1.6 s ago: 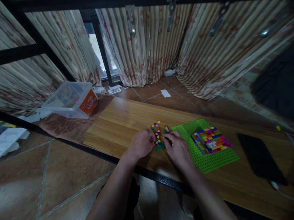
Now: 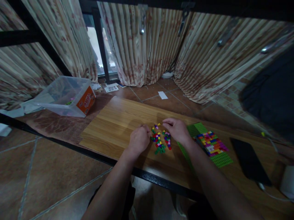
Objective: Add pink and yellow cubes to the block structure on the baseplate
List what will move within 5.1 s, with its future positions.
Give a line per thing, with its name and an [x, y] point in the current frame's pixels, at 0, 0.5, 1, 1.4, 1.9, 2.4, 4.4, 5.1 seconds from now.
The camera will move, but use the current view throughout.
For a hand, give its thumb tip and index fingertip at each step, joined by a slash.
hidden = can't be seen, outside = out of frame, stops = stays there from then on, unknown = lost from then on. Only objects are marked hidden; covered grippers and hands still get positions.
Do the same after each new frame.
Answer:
handful of yellow cubes: hidden hidden [146, 126] [144, 132] [145, 132] [143, 133] hidden hidden
left hand: [148, 132]/[149, 134] [149, 134]/[151, 136] [148, 122]/[150, 122] [146, 122]/[150, 126] [146, 125]/[147, 124] [142, 125]/[145, 124] unknown
right hand: [164, 124]/[161, 123] [167, 119]/[166, 122] [165, 132]/[162, 131] [164, 128]/[162, 130] [159, 120]/[153, 119] [160, 135]/[156, 135] [160, 138]/[160, 141] [161, 131]/[158, 129]

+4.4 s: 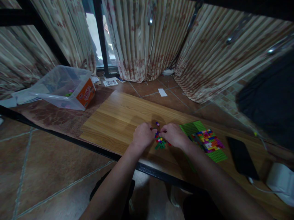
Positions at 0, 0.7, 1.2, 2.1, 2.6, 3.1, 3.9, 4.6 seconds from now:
handful of yellow cubes: hidden hidden hidden hidden [153, 128] [156, 132] [140, 124] [156, 129]
right hand: [161, 134]/[160, 137] [163, 127]/[160, 125] [165, 130]/[162, 129] [162, 138]/[160, 140] [166, 130]/[165, 132] [167, 129]/[164, 125] [153, 132]/[151, 129] [197, 149]/[190, 145]

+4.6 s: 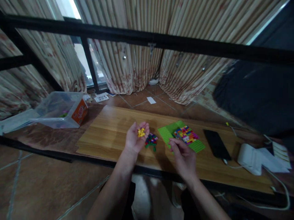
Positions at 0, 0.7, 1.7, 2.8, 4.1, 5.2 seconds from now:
green baseplate with multicolored block structure: [181, 137] [181, 137] [181, 137] [188, 150] [202, 153] [195, 150]
handful of yellow cubes: [142, 132] outside [173, 150] hidden [182, 153] [193, 141]
left hand: [137, 123]/[144, 123] [220, 197]/[232, 188] [176, 143]/[176, 140] [182, 154]/[181, 148] [186, 144]/[186, 144] [192, 132]/[198, 131]
right hand: [172, 142]/[168, 140] outside [231, 174]/[222, 169] [208, 143]/[203, 142] [218, 141]/[216, 140] [204, 137]/[200, 137]

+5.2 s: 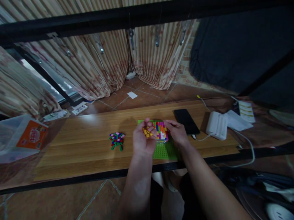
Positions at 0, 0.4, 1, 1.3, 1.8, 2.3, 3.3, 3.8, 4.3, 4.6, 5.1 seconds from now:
handful of yellow cubes: [147, 132] [151, 133] [154, 130] [154, 130] [153, 131] [146, 132] [148, 132] [150, 133] [153, 133] [155, 134] [152, 135]
small yellow cube: hidden hidden hidden hidden [157, 134] [165, 127] [165, 126] [165, 129] hidden hidden hidden
small yellow cube: hidden hidden hidden hidden hidden hidden hidden hidden hidden [157, 130] [167, 121]
left hand: [147, 122]/[148, 120] [147, 123]/[151, 121] [143, 120]/[155, 117] [143, 121]/[154, 118] [144, 122]/[153, 119] [139, 122]/[145, 121] [141, 122]/[147, 122] [143, 123]/[150, 122] [144, 122]/[154, 121] [145, 122]/[156, 120] [144, 123]/[152, 122]
right hand: [163, 122]/[163, 122] [170, 119]/[168, 120] [158, 135]/[157, 131] [160, 134]/[157, 133] [161, 133]/[159, 132] [166, 127]/[167, 127] [165, 122]/[167, 123] [162, 124]/[164, 123] [164, 127]/[161, 124] [160, 132]/[155, 128] [169, 123]/[166, 123]

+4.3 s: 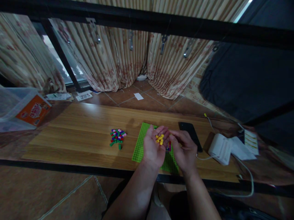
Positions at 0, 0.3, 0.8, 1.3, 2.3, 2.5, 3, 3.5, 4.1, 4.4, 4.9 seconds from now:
handful of yellow cubes: [159, 139] [161, 140] [158, 140] [154, 139] [155, 140] [155, 139] [159, 138] [153, 136] stops
small yellow cube: hidden [164, 137] [176, 131] [171, 135] [171, 134] [170, 134] [170, 134] [170, 134] hidden hidden hidden
small yellow cube: hidden hidden hidden hidden hidden hidden [160, 140] [173, 138] [169, 135] stops
left hand: [152, 126]/[163, 127] [154, 126]/[165, 127] [152, 126]/[161, 128] [150, 127]/[156, 127] [154, 128]/[158, 128] [152, 126]/[158, 128] [152, 124]/[163, 126] [148, 124]/[155, 125] stops
right hand: [172, 136]/[169, 132] [166, 140]/[162, 135] [177, 134]/[173, 133] [171, 135]/[171, 134] [171, 135]/[171, 133] [174, 133]/[173, 134] [161, 144]/[160, 142] [172, 138]/[173, 138] [170, 136]/[168, 135] [170, 136]/[169, 135] [169, 135]/[172, 135]

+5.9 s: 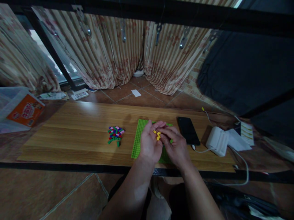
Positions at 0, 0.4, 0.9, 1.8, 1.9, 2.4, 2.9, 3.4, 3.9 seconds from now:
handful of yellow cubes: [158, 135] [158, 135] [152, 134] [152, 134] [153, 134] [152, 134] [152, 134] stops
small yellow cube: [159, 133] [164, 131] [169, 131] [167, 130] [165, 129] [165, 128] [164, 128] hidden hidden
left hand: [150, 120]/[161, 122] [150, 121]/[160, 123] [145, 121]/[153, 122] stops
right hand: [162, 135]/[156, 131] [165, 132]/[163, 132] [169, 131]/[169, 131] [168, 131]/[169, 130] [167, 131]/[169, 130] [166, 130]/[169, 126] [166, 129]/[164, 121] [162, 126]/[156, 119] [161, 125]/[155, 120]

